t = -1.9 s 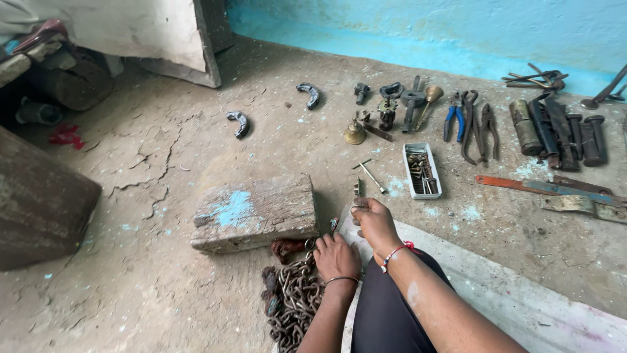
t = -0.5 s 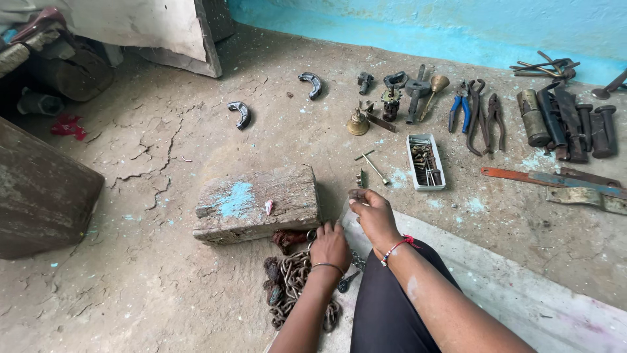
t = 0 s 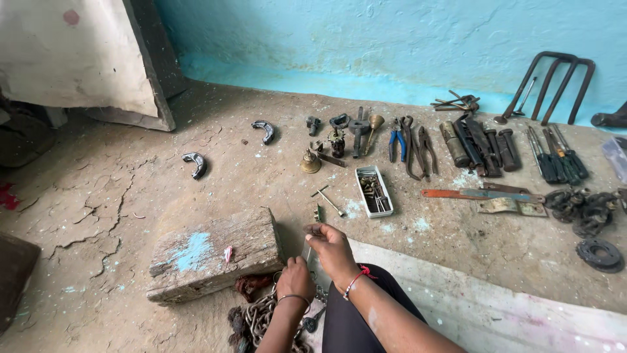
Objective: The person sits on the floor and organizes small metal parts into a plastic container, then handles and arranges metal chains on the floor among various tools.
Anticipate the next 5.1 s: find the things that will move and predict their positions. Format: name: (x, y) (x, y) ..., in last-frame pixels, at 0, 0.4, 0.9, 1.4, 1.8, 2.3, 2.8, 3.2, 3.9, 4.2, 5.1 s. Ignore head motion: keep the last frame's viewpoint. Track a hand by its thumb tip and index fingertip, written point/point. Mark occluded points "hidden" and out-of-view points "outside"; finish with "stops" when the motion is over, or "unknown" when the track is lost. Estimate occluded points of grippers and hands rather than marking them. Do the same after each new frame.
silver chain with end rings: (319, 292) (315, 294) (410, 228) (434, 253) (416, 276) (518, 281) (489, 310) (494, 282) (500, 255) (455, 229) (418, 259)
left hand: (302, 279)/(299, 267) (301, 267)/(303, 264) (413, 210)/(408, 203) (349, 196)/(341, 193) (285, 214)/(283, 210) (502, 310)/(489, 292) (507, 256)/(491, 263) (502, 247)/(516, 244) (524, 207)/(527, 216) (403, 161)/(411, 164) (350, 209)/(350, 213)
right hand: (308, 238)/(305, 230) (313, 234)/(309, 225) (380, 250)/(376, 240) (503, 303)/(505, 310) (581, 323)/(577, 326) (570, 269)/(557, 271) (518, 310)/(512, 276) (530, 261)/(516, 257) (498, 268)/(489, 259) (493, 282)/(504, 300) (510, 302)/(505, 301)

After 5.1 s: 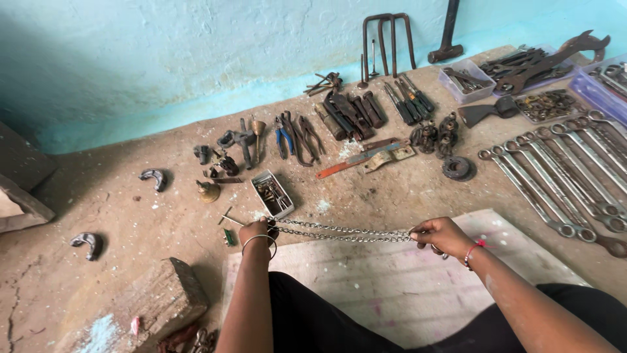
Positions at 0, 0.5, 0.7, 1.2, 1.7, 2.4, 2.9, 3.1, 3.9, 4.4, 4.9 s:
silver chain with end rings: (338, 233) (321, 241) (322, 252) (338, 235) stops
small white box of bolts: (271, 194) (271, 194) (271, 194) (272, 185) (315, 170) (534, 126) (528, 141) (523, 141) (431, 96) (435, 103) (445, 97)
left hand: (263, 216)/(266, 219) (247, 243)/(248, 249) (246, 240)/(241, 241) (301, 207)/(266, 210) (320, 194)/(293, 186) (514, 161)/(481, 143) (499, 147)/(483, 149) (490, 155)/(484, 158) (427, 104)/(410, 108) (429, 112)/(420, 114) (445, 102)/(441, 101)
right hand: (413, 235)/(411, 236) (377, 219)/(376, 213) (368, 217)/(368, 208) (373, 207)/(372, 195) (459, 190)/(465, 180) (527, 145)/(519, 142) (531, 153)/(525, 149) (534, 149)/(527, 147) (581, 159)/(579, 159) (577, 163)/(575, 161) (567, 159)/(565, 157)

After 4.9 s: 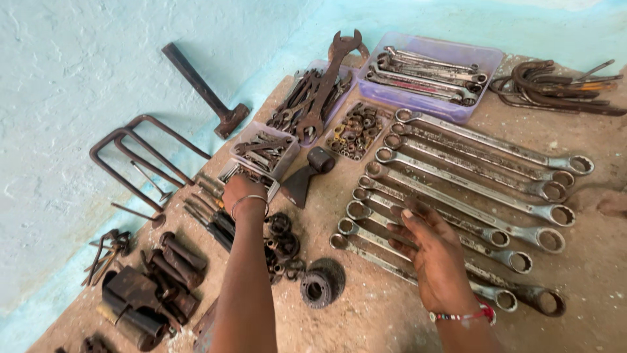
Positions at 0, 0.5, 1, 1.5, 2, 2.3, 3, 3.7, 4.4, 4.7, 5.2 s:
left hand: (252, 187)/(248, 186) (339, 318)/(341, 299) outside outside outside outside outside outside outside outside outside
right hand: (408, 215)/(405, 204) (386, 215)/(385, 202) (336, 338)/(329, 293) outside outside outside outside outside outside outside outside

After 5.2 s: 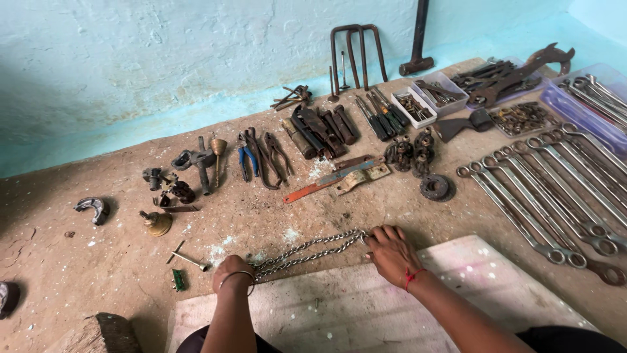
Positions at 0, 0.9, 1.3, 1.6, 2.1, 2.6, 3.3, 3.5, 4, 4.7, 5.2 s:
silver chain with end rings: (302, 253) (287, 247) (284, 239) (284, 239) (272, 246) (268, 247) (277, 224) (280, 228) (267, 227) (262, 224) (263, 221)
left hand: (245, 266)/(238, 268) (204, 239)/(203, 241) (207, 236)/(206, 241) (206, 238)/(206, 241) (186, 254)/(188, 248) (190, 243)/(195, 243) (195, 237)/(188, 240) (198, 241)/(191, 240) (184, 246)/(179, 246) (180, 243)/(173, 245) (176, 239)/(171, 246)
right hand: (370, 256)/(368, 242) (377, 242)/(371, 238) (384, 222)/(379, 218) (363, 226)/(364, 219) (346, 235)/(349, 232) (353, 242)/(345, 227) (368, 199)/(368, 199) (368, 201)/(375, 194) (351, 198)/(357, 195) (338, 196)/(342, 191) (334, 196)/(337, 192)

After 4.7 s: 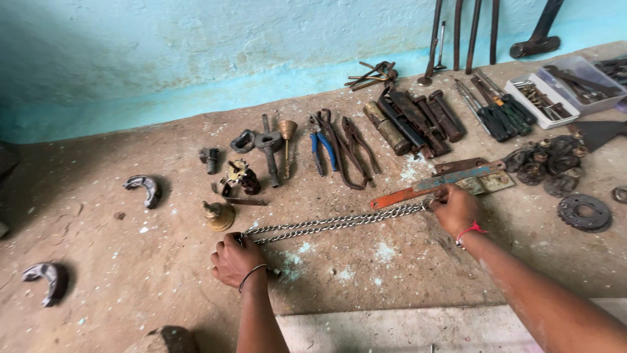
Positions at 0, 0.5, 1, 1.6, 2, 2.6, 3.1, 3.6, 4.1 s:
silver chain with end rings: (333, 225) (335, 221) (332, 217) (347, 217) stops
T-handle socket wrench: (271, 272) (271, 272) (251, 270) (279, 347) (409, 345) outside outside (615, 253) (571, 232)
left hand: (245, 238)/(237, 239) (240, 232)/(233, 240) (252, 250)/(226, 242) (236, 288)/(226, 284) (318, 223)/(324, 214) (533, 266)/(529, 262) (570, 256)/(555, 248) (521, 223)/(496, 212) (513, 232)/(485, 216)
right hand: (431, 203)/(437, 197) (429, 203)/(431, 198) (423, 204)/(427, 191) (442, 264)/(442, 236) (478, 293)/(476, 265) (618, 302)/(614, 297) outside (577, 278)/(581, 269) (559, 261)/(553, 251)

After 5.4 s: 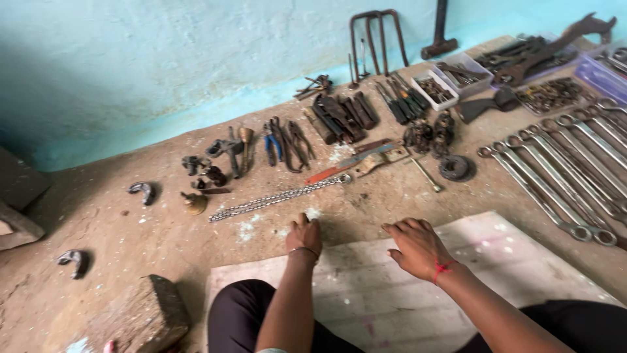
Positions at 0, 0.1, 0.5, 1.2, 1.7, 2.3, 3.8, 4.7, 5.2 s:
rusty chain: hidden hidden hidden outside outside (189, 255) (355, 234) (290, 218) (280, 211)
left hand: (312, 236)/(316, 228) (308, 233)/(311, 226) (237, 230)/(235, 228) outside (152, 346)/(157, 347) (115, 250)/(136, 237) (280, 274)/(271, 266) (205, 236)/(205, 237) (196, 228)/(193, 227)
right hand: (390, 253)/(385, 227) (383, 255)/(378, 227) (351, 259)/(349, 230) (201, 316)/(209, 299) (201, 317)/(210, 297) (223, 265)/(224, 228) (435, 223)/(435, 214) (382, 186)/(385, 188) (375, 184)/(376, 186)

